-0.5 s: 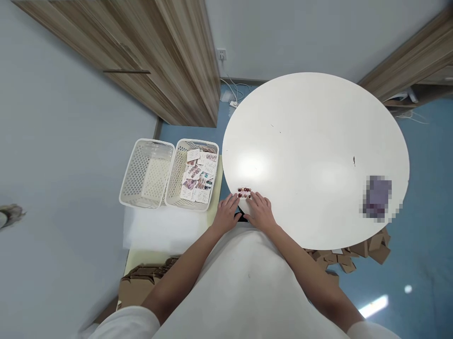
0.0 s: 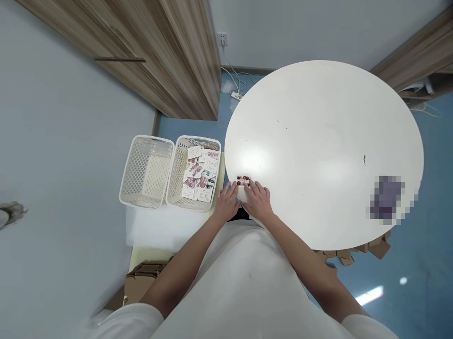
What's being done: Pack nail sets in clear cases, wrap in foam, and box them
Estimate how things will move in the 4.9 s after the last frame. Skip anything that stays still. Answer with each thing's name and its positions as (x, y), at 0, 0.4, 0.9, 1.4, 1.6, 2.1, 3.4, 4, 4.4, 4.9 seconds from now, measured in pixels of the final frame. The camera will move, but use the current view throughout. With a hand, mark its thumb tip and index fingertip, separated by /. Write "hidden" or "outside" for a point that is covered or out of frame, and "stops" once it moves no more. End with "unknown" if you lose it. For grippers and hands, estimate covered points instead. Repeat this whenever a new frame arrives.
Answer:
clear hinged plastic case: hidden hidden hidden hidden hidden hidden hidden (167, 157) (153, 170) (155, 230)
left hand: (240, 201)/(240, 186) (239, 195)/(238, 180) (240, 195)/(238, 179) (248, 205)/(244, 189) (255, 213)/(253, 199) (266, 252)/(262, 236) (158, 199)/(157, 191) (167, 160)/(160, 152) (152, 170)/(148, 166) (146, 245)/(152, 229)
right hand: (244, 203)/(245, 188) (243, 198)/(244, 183) (242, 199)/(244, 182) (258, 220)/(258, 204) (264, 231)/(258, 216) (277, 249)/(267, 239) (170, 179)/(163, 164) (166, 160)/(169, 157) (156, 166)/(154, 161) (160, 235)/(159, 214)

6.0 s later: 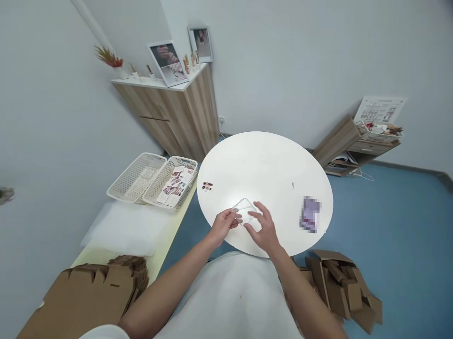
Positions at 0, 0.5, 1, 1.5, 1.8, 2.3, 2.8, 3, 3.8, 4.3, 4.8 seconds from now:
clear hinged plastic case: (244, 211) (267, 207) (262, 209) (264, 211) (265, 213) (266, 212) (267, 211) (266, 210) (260, 210) (261, 213) (261, 209)
left hand: (237, 211)/(240, 213) (264, 218)/(256, 195) (257, 222)/(258, 200) (257, 222)/(262, 200) (259, 224)/(262, 202) (262, 222)/(263, 203) (264, 222)/(263, 203) (261, 219)/(259, 201) (251, 222)/(251, 216) (250, 226)/(251, 218) (249, 227)/(251, 215)
right hand: (248, 224)/(248, 214) (276, 208)/(276, 205) (271, 214)/(270, 210) (265, 225)/(268, 214) (267, 227)/(270, 216) (269, 226)/(272, 216) (271, 224)/(274, 215) (269, 224)/(271, 213) (271, 213)/(267, 211) (262, 225)/(268, 218) (263, 226)/(265, 215)

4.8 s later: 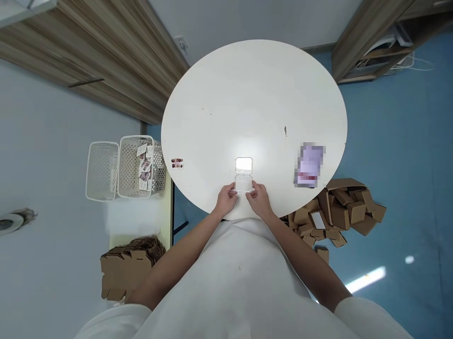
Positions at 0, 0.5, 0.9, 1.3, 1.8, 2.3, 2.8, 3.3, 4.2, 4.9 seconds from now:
white card of dark red press-on nails: (177, 163) (177, 163) (177, 163) (177, 163) (177, 163) (177, 164) (178, 169) (212, 185) (240, 193) (242, 185)
left hand: (234, 197)/(236, 183) (233, 196)/(235, 180) (229, 194)/(227, 181) (178, 179)/(177, 171) (176, 171)/(175, 156) (174, 170)/(175, 158) (177, 176)/(175, 160) (208, 194)/(210, 176) (237, 204)/(233, 185) (240, 193)/(235, 176)
right hand: (248, 194)/(251, 181) (249, 192)/(250, 178) (252, 190)/(255, 180) (200, 181)/(202, 178) (185, 170)/(187, 156) (186, 170)/(187, 155) (184, 178)/(188, 159) (217, 195)/(221, 173) (247, 199)/(240, 184) (248, 191)/(246, 173)

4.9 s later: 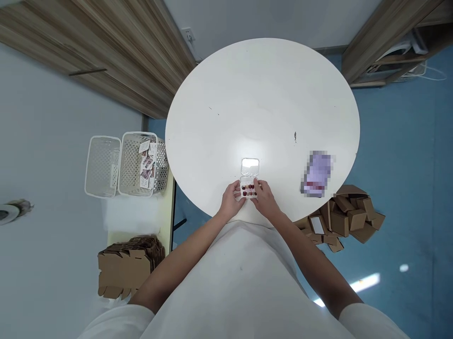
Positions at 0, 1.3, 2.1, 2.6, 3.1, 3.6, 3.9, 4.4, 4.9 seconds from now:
white card of dark red press-on nails: (248, 190) (245, 190) (210, 227) (199, 238) (202, 239) (228, 231) (239, 226) (242, 223) (218, 199)
clear hinged plastic case: (249, 178) (246, 180) (215, 217) (203, 233) (205, 235) (229, 228) (240, 224) (243, 222) (219, 199)
left hand: (245, 198)/(241, 181) (243, 193)/(237, 184) (196, 225)/(205, 211) (188, 233)/(201, 218) (187, 237)/(201, 221) (216, 245)/(227, 228) (229, 238)/(238, 228) (236, 233)/(236, 217) (212, 215)/(211, 197)
right hand: (253, 197)/(253, 178) (252, 196)/(252, 180) (222, 224)/(226, 206) (209, 242)/(212, 225) (209, 256)/(220, 231) (233, 243)/(245, 223) (246, 237)/(256, 216) (249, 231)/(255, 213) (224, 205)/(230, 188)

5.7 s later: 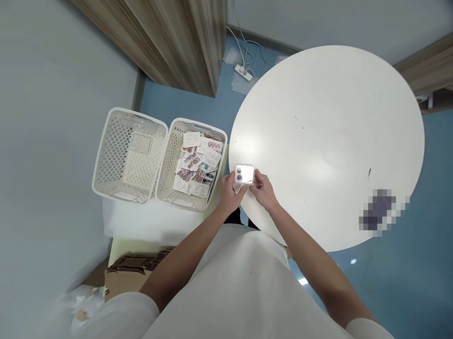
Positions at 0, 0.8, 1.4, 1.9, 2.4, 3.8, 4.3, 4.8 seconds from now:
white foam sheet: (152, 221) (152, 221) (152, 221) (152, 221) (152, 221) (152, 221) (145, 222) (141, 224)
left hand: (245, 187)/(236, 172) (244, 184)/(234, 167) (241, 204)/(231, 187) (257, 274)/(244, 248) outside/(213, 291) (185, 233)/(183, 222) (175, 231)/(178, 223) (163, 234)/(171, 234)
right hand: (251, 188)/(253, 170) (247, 186)/(258, 164) (252, 219)/(259, 194) (265, 256)/(259, 243) (242, 283)/(237, 262) (185, 229)/(179, 209) (187, 236)/(173, 224) (177, 235)/(171, 226)

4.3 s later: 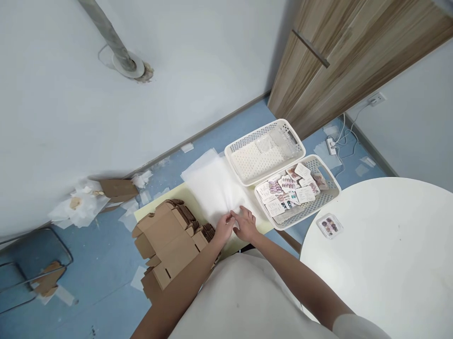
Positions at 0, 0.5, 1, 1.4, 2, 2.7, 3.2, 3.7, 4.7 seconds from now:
white foam sheet: (217, 193) (218, 192) (220, 195) (222, 206) (260, 273) (348, 334) (355, 313) (352, 310) (356, 312)
left hand: (234, 219)/(235, 215) (228, 215)/(229, 219) (225, 221)/(228, 225) (234, 240)/(235, 242) (251, 279)/(242, 253) (327, 314)/(331, 295) (329, 296)/(337, 284) (336, 293)/(343, 280) (329, 315)/(337, 298)
right hand: (236, 231)/(231, 212) (234, 224)/(233, 213) (238, 216)/(235, 211) (246, 232)/(239, 223) outside/(297, 317) outside outside outside outside/(348, 327)

